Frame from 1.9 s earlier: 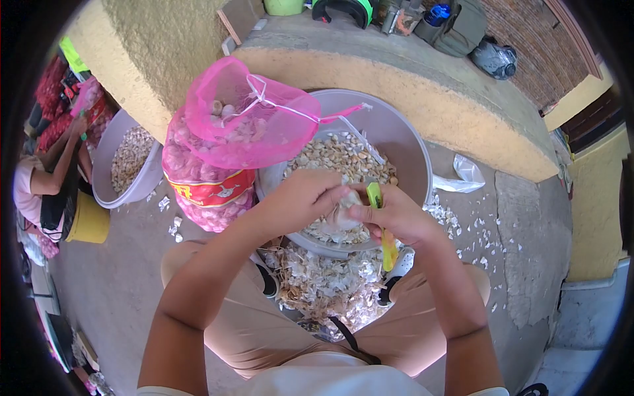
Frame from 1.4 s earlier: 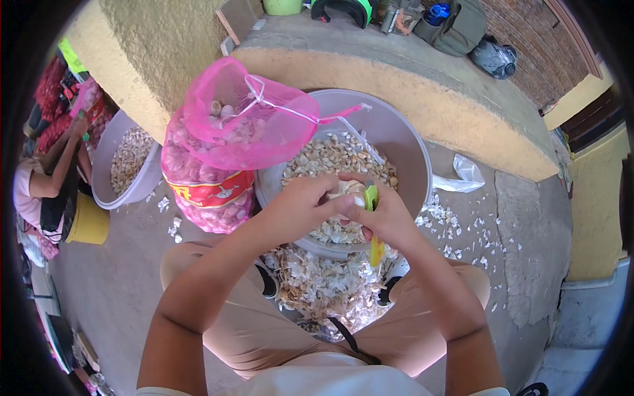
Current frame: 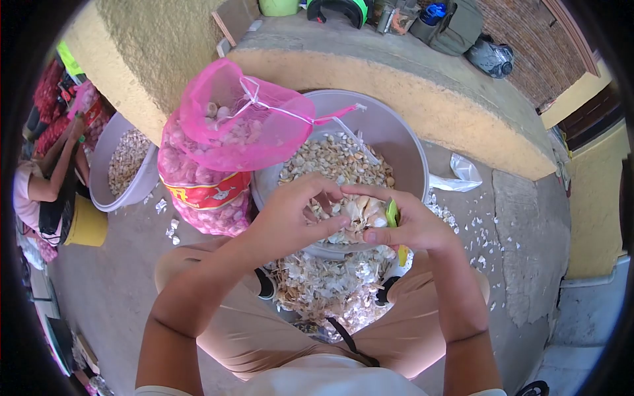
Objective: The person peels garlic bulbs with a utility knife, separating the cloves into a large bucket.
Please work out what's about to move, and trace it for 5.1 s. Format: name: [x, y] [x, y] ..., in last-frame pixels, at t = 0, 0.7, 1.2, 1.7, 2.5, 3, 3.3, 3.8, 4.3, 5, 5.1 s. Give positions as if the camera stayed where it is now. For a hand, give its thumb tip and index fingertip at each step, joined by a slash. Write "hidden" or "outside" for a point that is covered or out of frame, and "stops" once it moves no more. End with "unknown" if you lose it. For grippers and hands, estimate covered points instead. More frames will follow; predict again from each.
yellow-green utility knife: [397, 230] [393, 230] [395, 232] [389, 244] [393, 234] [396, 235] [391, 241] [394, 234] [387, 235] [416, 242] [423, 219]
garlic bulb: [364, 216] [360, 221] [366, 224] [366, 248] [363, 223] [367, 225] [366, 230] [360, 222] [352, 221] [392, 228] [396, 188]
left hand: [344, 222]/[339, 198] [338, 214]/[342, 200] [343, 226]/[351, 212] [342, 264]/[352, 244] [343, 229]/[336, 212] [343, 227]/[348, 218] [340, 228]/[348, 219] [324, 230]/[328, 221] [340, 213]/[346, 206] [305, 181]/[302, 188] [315, 216]/[312, 217]
right hand: [364, 240]/[347, 191] [361, 233]/[345, 195] [364, 234]/[345, 203] [371, 234]/[343, 233] [364, 235]/[343, 203] [367, 236]/[347, 204] [371, 225]/[340, 208] [373, 236]/[342, 196] [360, 249]/[338, 191] [396, 237]/[373, 188] [402, 213]/[388, 166]

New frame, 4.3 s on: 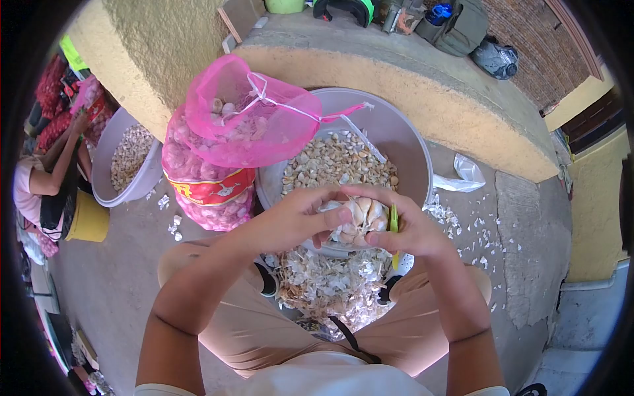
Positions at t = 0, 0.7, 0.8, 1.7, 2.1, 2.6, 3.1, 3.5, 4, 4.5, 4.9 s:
yellow-green utility knife: [395, 233] [424, 240] [431, 218] [385, 227] [425, 218] [401, 220] [371, 219] [368, 213] [374, 213] [387, 223] [377, 224]
garlic bulb: [361, 219] [400, 226] [405, 187] [354, 194] [404, 177] [372, 189] [344, 196] [341, 200] [345, 210] [343, 189] [340, 185]
left hand: [349, 210]/[353, 204] [313, 179]/[310, 185] [322, 213]/[319, 214] [344, 185]/[335, 199] [319, 218]/[314, 215] [345, 209]/[337, 218] [345, 185]/[344, 190] [337, 186]/[343, 191] [331, 183]/[348, 193] [314, 161]/[345, 177] [328, 171]/[339, 169]
right hand: [368, 246]/[347, 189] [405, 235]/[382, 185] [411, 211]/[397, 164] [361, 197]/[355, 175] [428, 183]/[398, 156] [379, 185]/[371, 168] [345, 203]/[353, 176] [340, 212]/[344, 181] [347, 215]/[344, 184] [370, 191]/[360, 168] [365, 189]/[359, 165]

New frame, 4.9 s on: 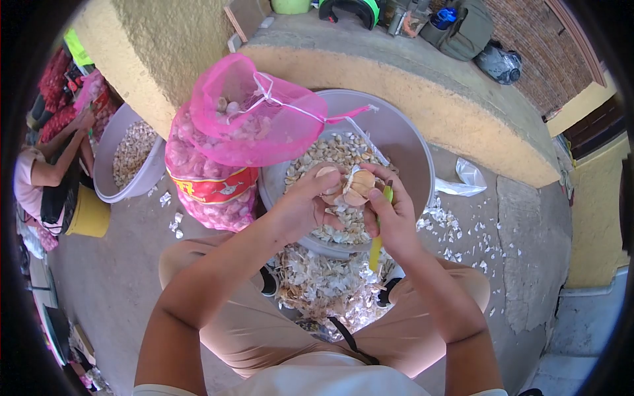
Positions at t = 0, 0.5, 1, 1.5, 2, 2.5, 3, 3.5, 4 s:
yellow-green utility knife: [380, 226] [375, 225] [372, 233] [394, 226] [383, 221] [381, 227] [383, 227] [376, 230] [372, 224]
garlic bulb: [345, 186] [331, 181] [336, 185] [330, 186] [328, 201] [325, 207] stops
left hand: [333, 172]/[343, 170] [349, 194]/[335, 170] [345, 193]/[339, 175] [337, 187]/[335, 180] [336, 208]/[336, 194] [330, 218]/[332, 202] [333, 224]/[334, 207] [330, 233]/[327, 208] [328, 228]/[323, 204]
right hand: [369, 191]/[364, 167] [357, 192]/[359, 175] [357, 193]/[356, 180] [384, 190]/[366, 190] [371, 233]/[353, 198] [367, 242]/[348, 207] [368, 244]/[349, 213] [363, 245]/[344, 216] [361, 239]/[344, 209]

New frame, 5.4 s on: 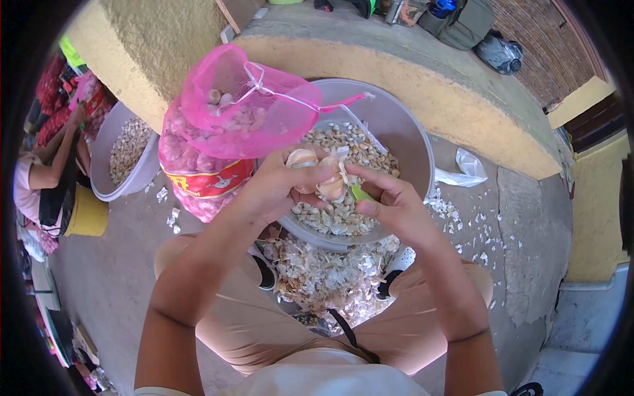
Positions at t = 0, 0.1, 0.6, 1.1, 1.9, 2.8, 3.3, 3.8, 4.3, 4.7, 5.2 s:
yellow-green utility knife: [369, 201] [371, 205] [368, 199] [372, 202] [374, 201] [369, 194] [365, 192] [375, 211] [377, 210] [374, 227] [374, 227]
garlic bulb: [318, 173] [320, 178] [320, 173] [321, 178] [322, 183] [320, 175] [320, 175] [323, 179] [322, 187] [324, 206] [326, 206]
left hand: [331, 167]/[331, 157] [332, 171]/[332, 162] [338, 170]/[335, 161] [333, 175]/[333, 168] [334, 180]/[339, 173] [337, 178]/[328, 166] [337, 179]/[327, 166] [332, 175]/[334, 172] [329, 176]/[335, 179] [330, 206]/[339, 202] [334, 209]/[338, 198]
right hand: [357, 206]/[349, 166] [360, 215]/[348, 175] [355, 207]/[349, 170] [361, 210]/[350, 175] [361, 211]/[351, 177] [356, 203]/[349, 172] [354, 202]/[348, 175] [368, 192]/[346, 175] [368, 212]/[348, 181] [369, 243]/[342, 185] [358, 244]/[346, 201]

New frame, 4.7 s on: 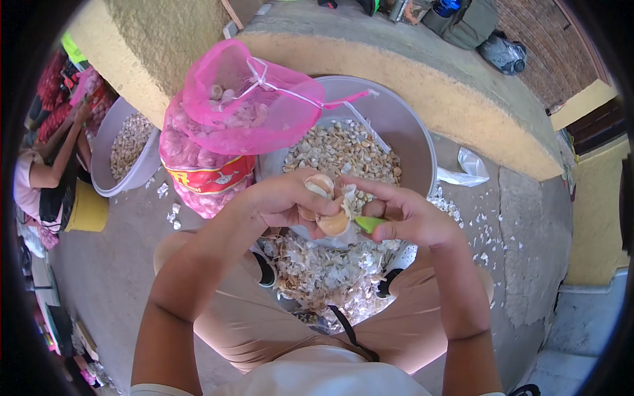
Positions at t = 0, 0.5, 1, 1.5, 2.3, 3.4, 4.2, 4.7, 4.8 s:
yellow-green utility knife: [376, 226] [377, 225] [373, 229] [371, 222] [370, 198] [368, 189] [374, 181] [379, 189] [374, 195]
garlic bulb: [327, 204] [329, 204] [327, 208] [327, 202] [325, 168] [329, 166] [334, 169] [341, 184] [341, 184]
left hand: [333, 203]/[342, 200] [336, 206]/[340, 196] [335, 215]/[341, 202] [340, 203]/[342, 193] [337, 168]/[335, 159] [341, 164]/[347, 150] [344, 169]/[340, 161] [355, 197]/[348, 186] [355, 195]/[347, 187]
right hand: [371, 241]/[344, 182] [360, 243]/[348, 198] [356, 247]/[346, 206] [353, 235]/[348, 197] [347, 208]/[360, 163] [353, 192]/[359, 150] [345, 193]/[354, 165] [356, 206]/[359, 177] [352, 211]/[358, 183]

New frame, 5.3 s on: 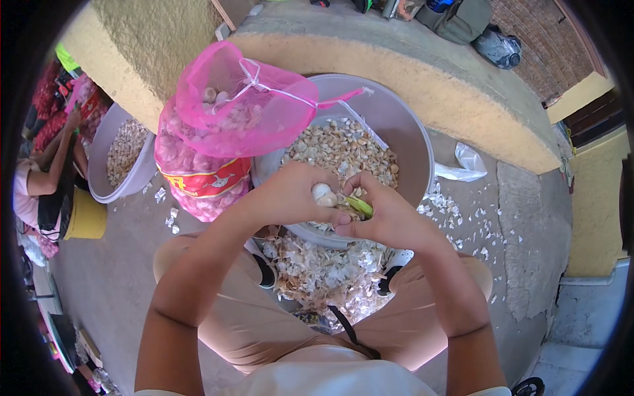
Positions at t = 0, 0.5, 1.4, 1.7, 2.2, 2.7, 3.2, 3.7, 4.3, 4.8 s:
yellow-green utility knife: [363, 208] [382, 214] [398, 208] [379, 191] [364, 183] [365, 185] [365, 184] [363, 194] [371, 190] [369, 195]
garlic bulb: [331, 201] [334, 219] [308, 165] [310, 164] [321, 177] [317, 173] [315, 175] [319, 182] [321, 163] [321, 164]
left hand: [341, 222]/[330, 202] [344, 228]/[340, 218] [316, 164]/[316, 157] [322, 165]/[317, 159] [333, 171]/[329, 172] [336, 171]/[326, 170] [335, 173]/[326, 174] [332, 168]/[330, 176] [332, 159]/[329, 155] [329, 163]/[323, 161]
right hand: [342, 231]/[348, 195] [354, 236]/[353, 205] [368, 213]/[368, 207] [359, 203]/[359, 196] [334, 188]/[344, 167] [339, 176]/[340, 169] [337, 179]/[339, 174] [345, 178]/[337, 176] [356, 162]/[341, 151] [358, 156]/[343, 155]

